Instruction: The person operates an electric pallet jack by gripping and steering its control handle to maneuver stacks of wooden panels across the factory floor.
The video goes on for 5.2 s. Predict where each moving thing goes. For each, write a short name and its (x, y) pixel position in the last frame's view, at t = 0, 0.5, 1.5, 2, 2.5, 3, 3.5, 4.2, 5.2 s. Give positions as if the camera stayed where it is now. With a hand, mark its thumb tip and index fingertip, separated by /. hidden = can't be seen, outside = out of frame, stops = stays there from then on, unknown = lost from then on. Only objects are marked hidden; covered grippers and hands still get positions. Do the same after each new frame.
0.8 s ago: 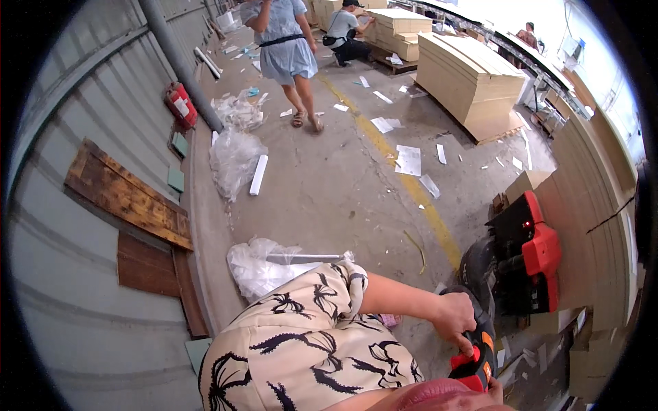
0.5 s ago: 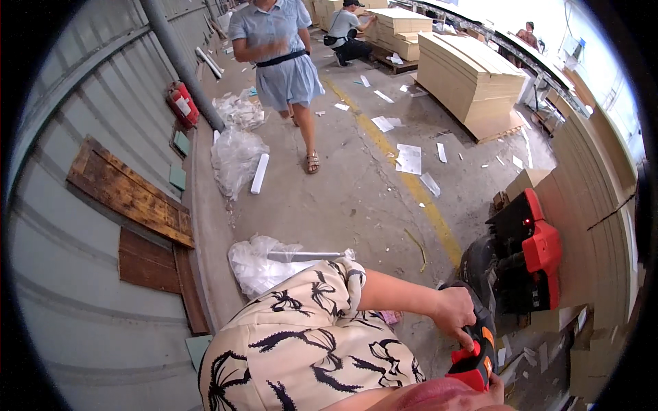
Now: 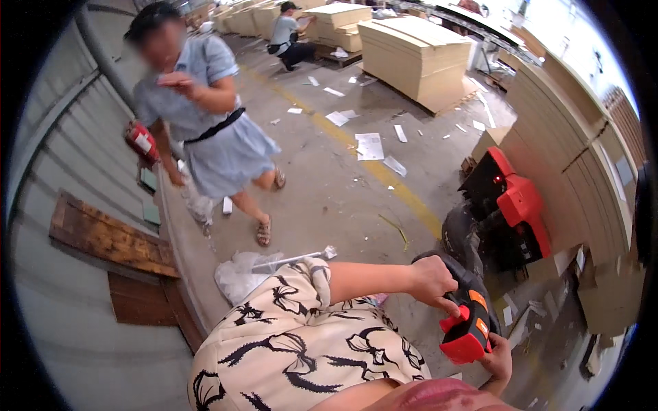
red and black electric pallet jack: (487, 228) (493, 210) (490, 192) (495, 196) (504, 201) (515, 228) (517, 252) (518, 258) (516, 237)
strapped stack of wooden panels: (568, 164) (568, 164) (568, 164) (568, 164) (568, 164) (568, 164) (568, 164) (605, 228) (589, 213)
left hand: (451, 316)/(437, 290) (451, 318)/(437, 296) (425, 312)/(435, 314) (422, 312)/(428, 305) (425, 306)/(429, 299) (430, 298)/(443, 286) (454, 281)/(443, 265) (430, 250)/(417, 238) (392, 169)/(382, 169)
right hand: (471, 351)/(476, 341) (516, 344)/(504, 336) (502, 341)/(495, 352) (505, 344)/(500, 356) (502, 337)/(499, 348) (506, 320)/(501, 329) (508, 304)/(504, 310) (476, 296)/(463, 308) (416, 235)/(403, 263)

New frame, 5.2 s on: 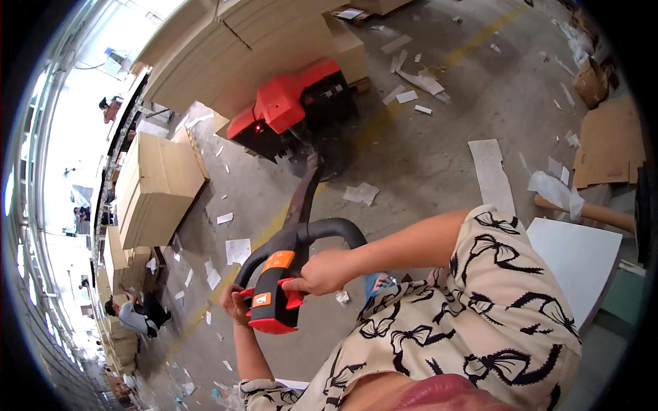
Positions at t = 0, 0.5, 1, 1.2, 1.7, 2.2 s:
red and black electric pallet jack: (298, 139) (282, 140) (271, 126) (262, 126) (266, 108) (264, 109)
strapped stack of wooden panels: (247, 49) (226, 64) (215, 61) (205, 62) (205, 32) (209, 34)
left hand: (235, 293)/(240, 292) (189, 266)/(194, 264) (183, 220)/(188, 227) (189, 210)/(197, 216) (221, 240)/(227, 233) (319, 318)/(326, 321)
right hand: (288, 288)/(324, 289) (213, 286)/(252, 297) (198, 254)/(233, 250) (214, 232)/(250, 225) (258, 203)/(279, 187) (288, 186)/(275, 156)

